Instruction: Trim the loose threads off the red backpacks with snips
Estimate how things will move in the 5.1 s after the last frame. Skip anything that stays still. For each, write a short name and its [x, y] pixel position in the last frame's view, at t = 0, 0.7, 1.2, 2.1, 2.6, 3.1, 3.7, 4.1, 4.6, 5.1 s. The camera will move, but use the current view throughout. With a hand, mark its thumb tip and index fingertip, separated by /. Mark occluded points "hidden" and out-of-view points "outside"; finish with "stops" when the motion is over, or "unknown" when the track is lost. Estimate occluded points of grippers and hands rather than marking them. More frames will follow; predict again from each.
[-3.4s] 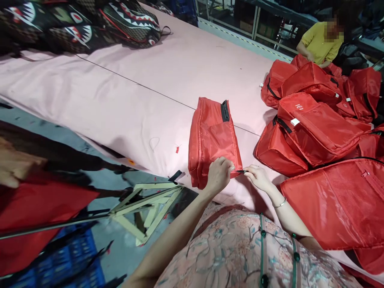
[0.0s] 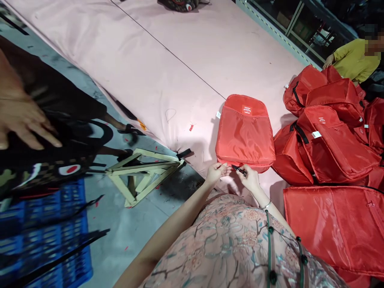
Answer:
red backpack with white logo: [245, 134] [245, 135] [246, 134] [246, 134] [247, 134] [245, 135] [243, 131] [260, 134] [264, 132] [263, 133]
small black thread snips: [241, 170] [241, 170] [247, 172] [244, 170] [260, 168] [274, 166] [272, 165] [277, 165] [284, 166] [283, 164]
left hand: [229, 163]/[229, 166] [229, 163]/[229, 166] [232, 168]/[231, 169] [231, 169]/[231, 170] [234, 167]/[238, 164] [217, 162]/[217, 157] [230, 151]/[232, 143] [259, 167]/[265, 156] [263, 165]/[268, 158] [263, 165]/[267, 158]

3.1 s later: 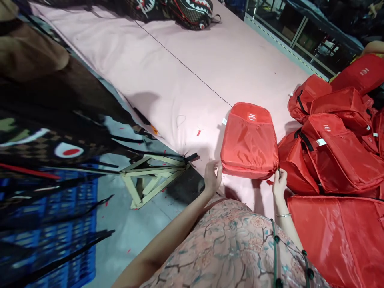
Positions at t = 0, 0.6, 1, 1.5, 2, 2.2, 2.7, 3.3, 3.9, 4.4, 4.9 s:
red backpack with white logo: [250, 141] [248, 137] [264, 140] [268, 138] [267, 139] [267, 139] [267, 139] [267, 140] [266, 139] [266, 138] [271, 140]
small black thread snips: [278, 173] [276, 171] [281, 172] [288, 173] [287, 171] [285, 165] [283, 165] [284, 164] [282, 163] [287, 163] [291, 164]
left hand: [222, 167]/[222, 162] [235, 156]/[236, 148] [263, 173]/[268, 162] [267, 171]/[271, 164] [266, 171]/[270, 164] [265, 171]/[270, 164] [265, 171]/[270, 164] [265, 171]/[269, 164] [263, 171]/[269, 163] [261, 169]/[266, 163] [277, 169]/[269, 166]

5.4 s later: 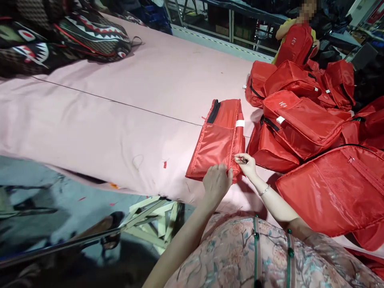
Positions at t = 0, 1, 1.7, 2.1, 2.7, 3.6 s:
small black thread snips: [242, 159] [235, 160] [233, 161] [235, 156] [241, 146] [247, 146]
left hand: [229, 168]/[225, 171] [224, 168]/[224, 171] [224, 167]/[224, 169] [225, 168]/[224, 170] [229, 152]/[229, 156] [240, 171]/[237, 157]
right hand: [236, 159]/[234, 157] [237, 162]/[237, 159] [235, 162]/[233, 159] [235, 157]/[236, 155] [242, 149]/[240, 146] [245, 147]/[247, 146]

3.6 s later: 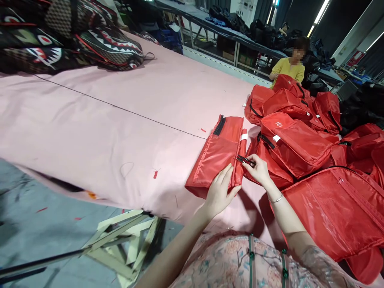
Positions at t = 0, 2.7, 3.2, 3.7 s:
red backpack with white logo: [219, 157] [187, 164] stops
small black thread snips: [246, 162] [240, 173] [239, 180] [241, 182]
left hand: [238, 187]/[236, 172] [161, 176]/[160, 170] [183, 194]/[185, 198] [197, 196]/[198, 201]
right hand: [244, 163]/[246, 162] [234, 174]/[237, 177] [233, 179]/[235, 185] [236, 182]/[234, 185]

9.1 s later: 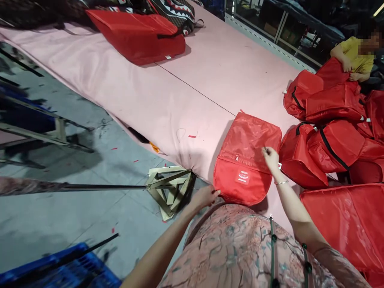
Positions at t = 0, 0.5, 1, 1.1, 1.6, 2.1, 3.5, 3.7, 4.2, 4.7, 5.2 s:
red backpack with white logo: [247, 158] [249, 157] [250, 156] [250, 156] [251, 157] [251, 157] [218, 137] stops
small black thread snips: [266, 150] [249, 175] [247, 175] [247, 175] [257, 177] [279, 188] hidden [258, 164] [254, 159] [256, 160] [253, 158]
right hand: [263, 150]/[262, 150] [247, 178]/[251, 175] [246, 177]/[247, 174] [247, 177]/[247, 174] [257, 178]/[257, 178] [278, 187]/[276, 188] unknown

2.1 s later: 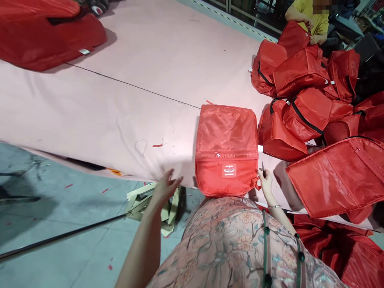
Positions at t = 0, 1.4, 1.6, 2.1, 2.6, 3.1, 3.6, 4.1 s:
red backpack with white logo: [227, 150] [182, 138] stops
small black thread snips: [263, 170] hidden [237, 154] [232, 150] [234, 150] [230, 150] [230, 149] [235, 147]
left hand: [187, 177]/[181, 172] [220, 143]/[215, 138] stops

